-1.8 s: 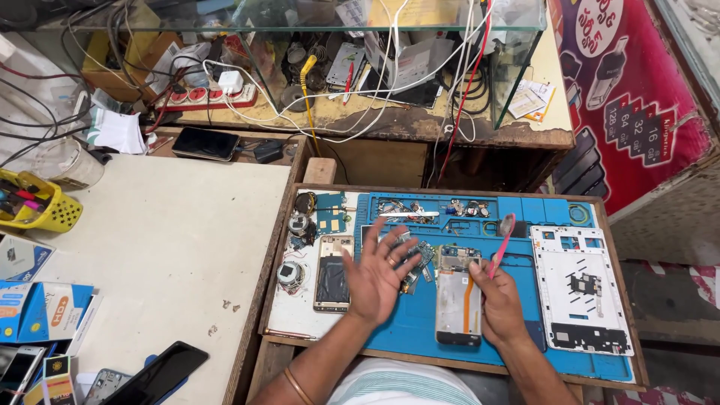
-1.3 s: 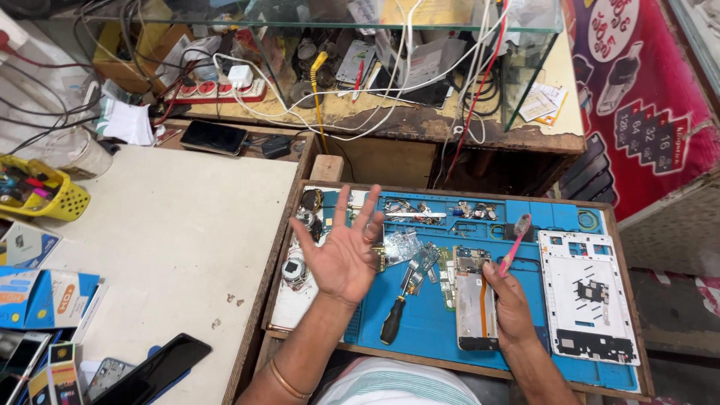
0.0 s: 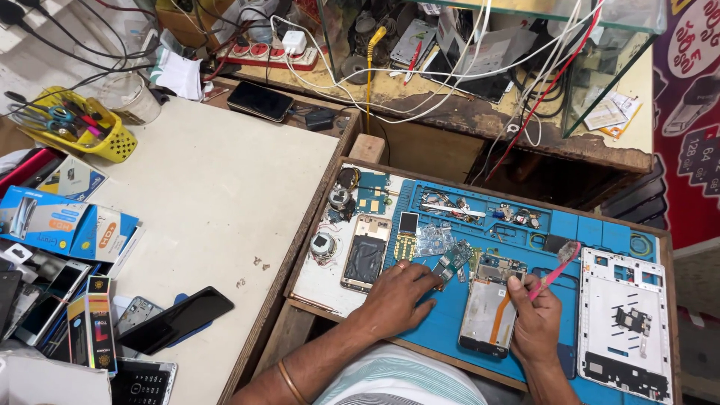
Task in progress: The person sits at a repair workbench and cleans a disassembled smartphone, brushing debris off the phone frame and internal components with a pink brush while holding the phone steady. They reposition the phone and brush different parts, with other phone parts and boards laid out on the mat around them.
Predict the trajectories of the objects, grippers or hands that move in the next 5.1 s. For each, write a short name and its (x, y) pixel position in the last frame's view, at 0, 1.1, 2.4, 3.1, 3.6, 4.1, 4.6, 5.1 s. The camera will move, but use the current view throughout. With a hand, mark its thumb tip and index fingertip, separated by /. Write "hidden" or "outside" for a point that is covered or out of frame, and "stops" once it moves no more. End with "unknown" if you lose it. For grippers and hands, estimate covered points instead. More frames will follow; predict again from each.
opened smartphone with orange flex cable: (492, 305) (504, 303) (495, 296) (486, 299) (463, 305) (453, 285) (450, 269) (446, 269)
pink toothbrush: (555, 272) (575, 272) (567, 267) (552, 268) (522, 275) (489, 261) (470, 258) (464, 265)
left hand: (432, 302)/(438, 282) (410, 273)/(410, 261) (400, 291)/(409, 274) (375, 257)/(374, 242) (445, 287)/(448, 257) (432, 271)/(433, 255) (423, 260)/(424, 237) (420, 258)/(420, 237)
right hand: (516, 283)/(510, 287) (531, 281)/(529, 293) (522, 276)/(519, 274) (509, 279)/(509, 279) (489, 292)/(484, 290) (499, 284)/(488, 272) (491, 277)/(492, 268) (486, 280)/(487, 271)

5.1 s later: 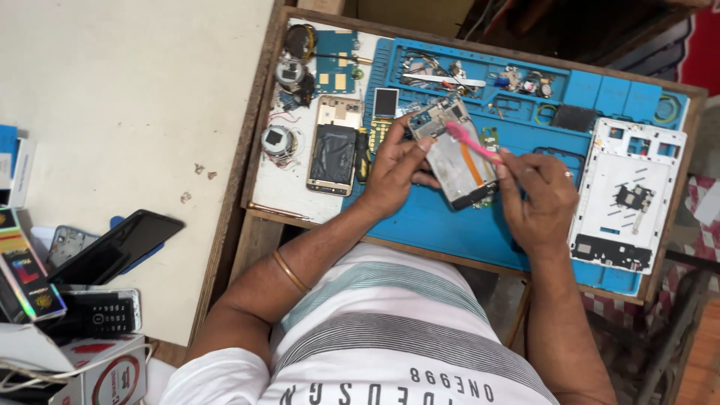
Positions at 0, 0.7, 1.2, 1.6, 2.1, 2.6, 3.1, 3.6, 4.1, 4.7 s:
opened smartphone with orange flex cable: (454, 152) (453, 143) (449, 148) (446, 152) (447, 150) (450, 147) (450, 141) (464, 176) (468, 185) (465, 184)
pink toothbrush: (478, 147) (517, 159) (503, 159) (488, 170) (491, 164) (495, 163) (519, 144) (519, 141) (529, 139) (537, 137)
left hand: (424, 142)/(423, 113) (423, 129)/(423, 108) (422, 125)/(428, 108) (424, 123)/(433, 111) (424, 119)/(433, 107) (425, 118)/(431, 101) (415, 112)/(430, 107) (446, 136)/(455, 138) (453, 146)/(468, 144) (452, 148)/(458, 154)
right hand: (504, 164)/(508, 153) (488, 181)/(494, 157) (472, 190)/(478, 155) (459, 198)/(469, 144) (460, 199)/(474, 144) (460, 201)/(475, 143) (484, 173)/(477, 166) (490, 167)/(482, 162) (498, 162)/(488, 170) (489, 166)/(488, 171)

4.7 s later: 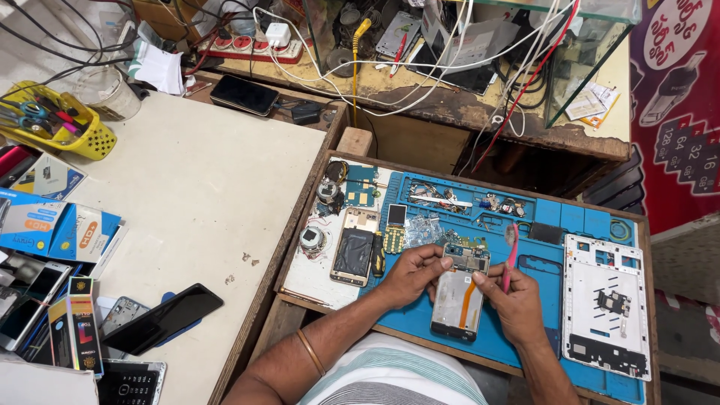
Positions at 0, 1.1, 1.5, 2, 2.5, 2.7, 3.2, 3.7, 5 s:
opened smartphone with orange flex cable: (460, 291) (460, 292) (459, 289) (457, 275) (461, 283) stops
pink toothbrush: (512, 256) (516, 261) (515, 259) (507, 260) (502, 263) stops
left hand: (447, 261)/(453, 266) (448, 264)/(454, 267) (446, 261)/(455, 265) (435, 245)/(443, 252) (442, 253)/(448, 263) (442, 251)/(449, 262) (436, 246)/(446, 257) (433, 246)/(445, 257) (434, 250)/(441, 249)

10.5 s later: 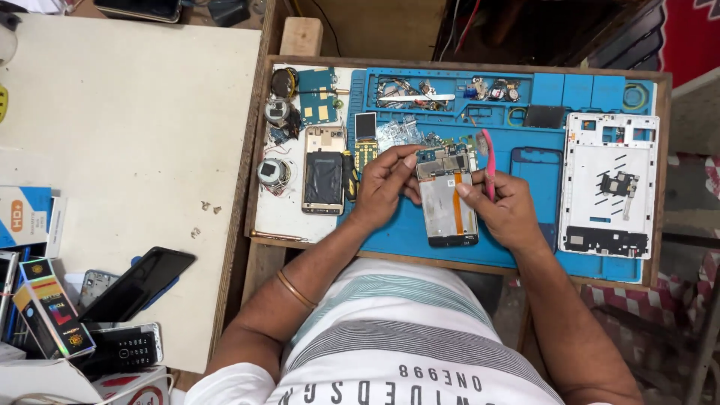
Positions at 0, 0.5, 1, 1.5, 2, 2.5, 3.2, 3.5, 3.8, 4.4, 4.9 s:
opened smartphone with orange flex cable: (447, 196) (449, 195) (444, 195) (442, 196) (443, 195) (442, 193) (434, 188) (418, 182) (420, 179) (419, 182) (419, 175)
pink toothbrush: (491, 164) (496, 162) (490, 166) (490, 174) (487, 168) (489, 163) (489, 151) (486, 139) (480, 147) (472, 153) (469, 161)
left hand: (410, 161)/(425, 151) (410, 160)/(429, 147) (408, 161)/(425, 150) (405, 163)/(421, 153) (409, 156)/(423, 148) (405, 157)/(423, 145) (417, 174)/(416, 135) (401, 160)/(413, 151) (403, 160)/(413, 148) (406, 162)/(417, 149) (399, 153)/(413, 142)
right hand: (462, 191)/(460, 186) (466, 188)/(462, 185) (460, 191)/(461, 186) (457, 196)/(462, 191) (456, 190)/(456, 187) (458, 188)/(457, 185) (474, 177)/(460, 169) (511, 163)/(485, 150) (500, 160)/(504, 150) (493, 164)/(501, 152) (493, 170)/(499, 156)

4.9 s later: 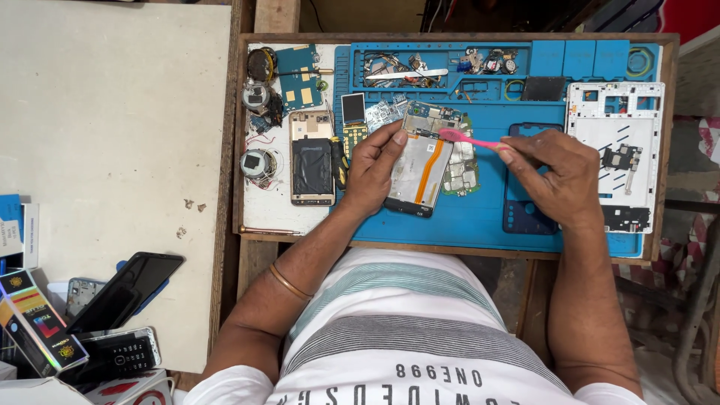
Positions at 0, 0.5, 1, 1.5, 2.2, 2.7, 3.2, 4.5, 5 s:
opened smartphone with orange flex cable: (422, 159) (426, 157) (424, 145) (419, 155) (414, 166) (430, 157) (433, 157) (391, 127) (305, 120)
pink toothbrush: (475, 142) (462, 144) (486, 123) (485, 137) (476, 155) (507, 126) (512, 127) (477, 136) (385, 177)
left hand: (401, 136)/(414, 123) (405, 138)/(417, 123) (399, 136)/(398, 116) (402, 138)/(398, 117) (414, 145)/(403, 104) (407, 134)/(401, 97) (410, 136)/(409, 100) (361, 126)/(356, 96) (271, 128)/(267, 84)
right hand: (501, 151)/(507, 136) (489, 155)/(501, 145) (472, 160)/(466, 140) (450, 176)/(441, 170) (442, 189)/(434, 178) (462, 171)/(450, 164) (466, 175)/(452, 163) (457, 169)/(492, 115) (414, 180)/(402, 153)

